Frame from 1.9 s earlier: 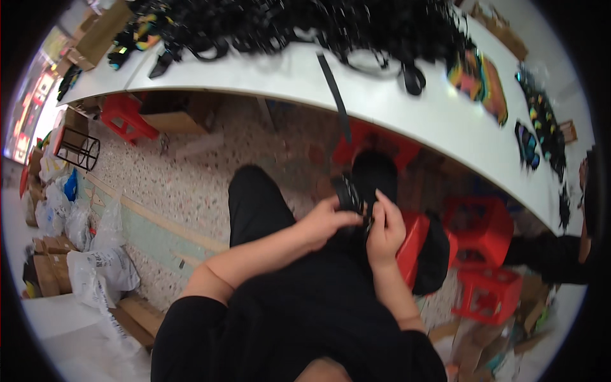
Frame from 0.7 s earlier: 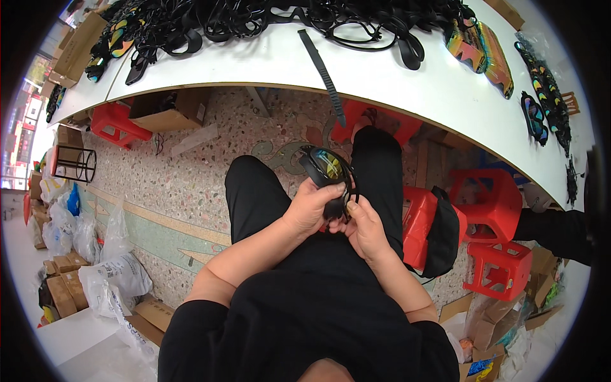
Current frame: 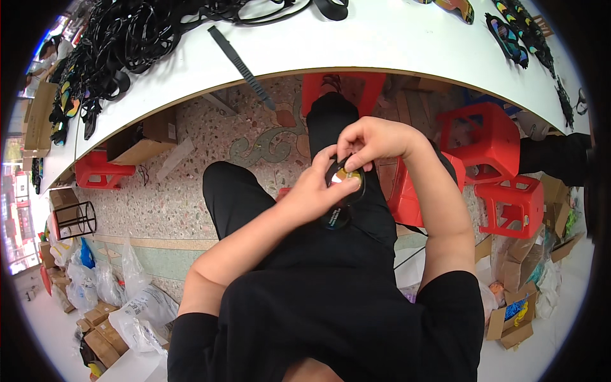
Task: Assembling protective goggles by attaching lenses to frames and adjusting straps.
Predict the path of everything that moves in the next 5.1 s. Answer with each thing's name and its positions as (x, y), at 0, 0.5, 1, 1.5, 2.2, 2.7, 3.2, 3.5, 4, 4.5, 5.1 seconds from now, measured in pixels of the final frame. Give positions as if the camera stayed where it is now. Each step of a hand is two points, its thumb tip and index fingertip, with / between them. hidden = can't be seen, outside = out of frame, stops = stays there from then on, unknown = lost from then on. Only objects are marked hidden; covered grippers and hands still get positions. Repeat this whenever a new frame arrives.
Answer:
black goggles with mirrored lens: (343, 189) (352, 182) (355, 182) (352, 182) (349, 183) (355, 181) (348, 181) (348, 184) (354, 190) (350, 182) (356, 194)
left hand: (348, 180)/(336, 148) (357, 181)/(348, 157) (357, 187)/(350, 159) (345, 181)/(339, 172) (337, 175)/(335, 176) (345, 177)/(342, 176) (339, 199)/(329, 191) (338, 202)/(325, 195) (348, 193)/(340, 183) (323, 170)/(320, 166) (347, 174)/(347, 167)
right hand: (348, 167)/(345, 159) (364, 185)/(369, 178) (367, 179)/(364, 167) (360, 179)/(358, 165) (357, 183)/(357, 167) (364, 172)/(367, 170) (357, 187)/(363, 169) (349, 199)/(361, 173) (374, 195)/(358, 166) (349, 210)/(375, 173) (367, 173)/(367, 171)

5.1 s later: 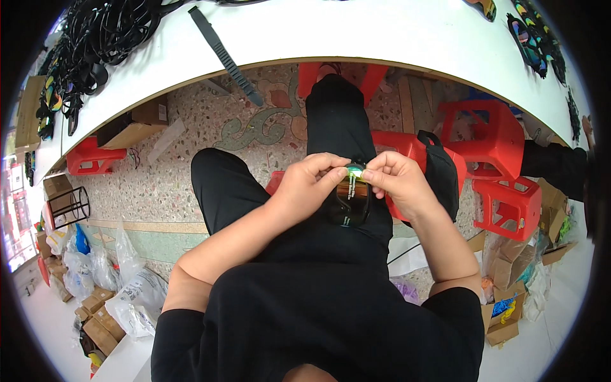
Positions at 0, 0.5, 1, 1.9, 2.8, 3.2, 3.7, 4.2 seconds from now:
black goggles with mirrored lens: (351, 193) (364, 195) (362, 194) (353, 190) (328, 189) (324, 192) (323, 195) (325, 202)
left hand: (343, 172)/(343, 163) (367, 181)/(362, 180) (364, 184)/(358, 180) (342, 189)/(336, 186) (318, 207)/(312, 183) (314, 197)/(310, 169) (315, 198)/(305, 176) (319, 210)/(311, 183)
right hand: (365, 171)/(364, 169) (376, 195)/(370, 181) (369, 194)/(360, 181) (346, 203)/(361, 170) (326, 193)/(316, 161) (336, 197)/(342, 177) (335, 212)/(338, 201) (343, 225)/(348, 210)

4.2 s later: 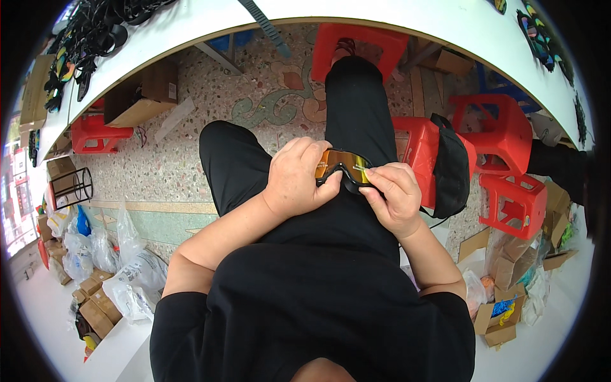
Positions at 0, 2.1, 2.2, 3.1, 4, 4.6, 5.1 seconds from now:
left hand: (336, 177)/(329, 148) (342, 187)/(327, 153) (340, 186)/(327, 153) (339, 195)/(334, 165) (336, 193)/(333, 168) (337, 192)/(331, 170) (332, 201)/(331, 178)
right hand: (360, 193)/(367, 175) (359, 188)/(355, 157) (359, 187)/(356, 159) (347, 191)/(356, 160) (352, 189)/(347, 173) (354, 195)/(362, 165) (354, 194)/(350, 165)

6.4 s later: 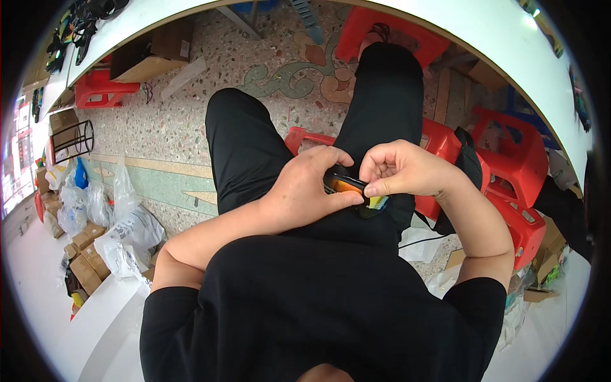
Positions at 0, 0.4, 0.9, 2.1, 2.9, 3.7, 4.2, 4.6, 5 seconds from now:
black goggles with mirrored lens: (356, 189) (358, 191) (355, 193) (358, 190) (341, 189) (342, 179) (349, 188) (353, 194) (359, 194)
left hand: (356, 199)/(346, 163) (356, 197)/(341, 169) (355, 188)/(335, 164) (346, 218)/(344, 151) (329, 200)/(331, 163) (338, 193)/(334, 151) (338, 202)/(344, 169) (345, 205)/(351, 175) (344, 199)/(349, 176)
right hand: (366, 195)/(364, 187) (361, 193)/(366, 185) (358, 225)/(365, 175) (364, 211)/(389, 172) (347, 223)/(377, 164) (352, 208)/(359, 187) (345, 216)/(362, 164) (355, 202)/(358, 175) (349, 195)/(359, 176)

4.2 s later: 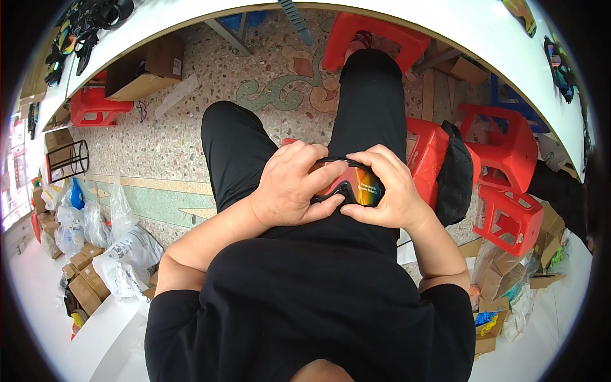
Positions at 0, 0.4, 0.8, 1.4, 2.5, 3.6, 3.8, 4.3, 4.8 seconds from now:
black goggles with mirrored lens: (347, 181) (351, 187) (357, 186) (353, 175) (341, 184) (343, 161) (338, 158) (337, 162) (345, 162)
left hand: (337, 196)/(340, 163) (344, 199)/(347, 169) (343, 195)/(346, 171) (338, 174)/(340, 158) (326, 210)/(333, 158) (334, 169)/(330, 141) (328, 165)/(325, 130) (329, 172)/(322, 128) (334, 185)/(325, 114)
right hand: (345, 209)/(357, 157) (354, 195)/(354, 170) (347, 190)/(355, 172) (341, 193)/(351, 162) (356, 212)/(359, 163) (343, 171)/(357, 144) (347, 180)/(378, 129) (360, 179)/(384, 139) (372, 180)/(403, 137)

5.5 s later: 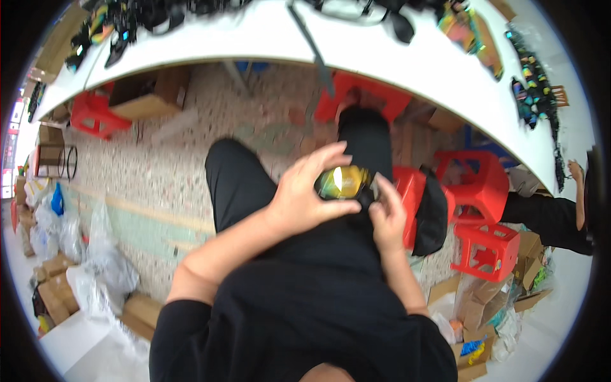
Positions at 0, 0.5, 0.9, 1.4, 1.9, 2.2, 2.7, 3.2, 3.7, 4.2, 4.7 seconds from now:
black goggles with mirrored lens: (346, 184) (376, 173) (511, 99) (514, 100) stops
rainbow mirrored lens: hidden hidden hidden hidden (447, 38) (448, 37) (466, 80) (455, 106) (422, 218) (389, 188) (349, 169)
wide black goggle frame: (401, 26) (401, 26) (401, 26) (401, 26) (401, 26) (401, 26) (424, 31) (429, 77) (370, 183) (343, 161) (338, 148)
thin black goggle rim: (348, 10) (348, 10) (348, 10) (348, 10) (348, 10) (348, 10) (356, 20) (366, 37) stops
left hand: (351, 207)/(338, 145) (343, 181)/(344, 149) (314, 182)/(313, 172) (320, 186)/(318, 179) (320, 188)/(319, 177) (371, 142)/(378, 131) (418, 60)/(413, 59) (398, 105)/(400, 83) (351, 139)/(369, 155) (315, 138)/(318, 139) (322, 136)/(329, 134)
right hand: (366, 207)/(377, 177) (409, 192)/(419, 180) (514, 122)/(516, 126) (511, 111)/(517, 126) (451, 47)/(459, 31) (452, 46)/(458, 33) (467, 81)/(469, 71) (462, 116)/(447, 93) (433, 226)/(407, 200) (394, 192)/(378, 173) (354, 184)/(365, 165)

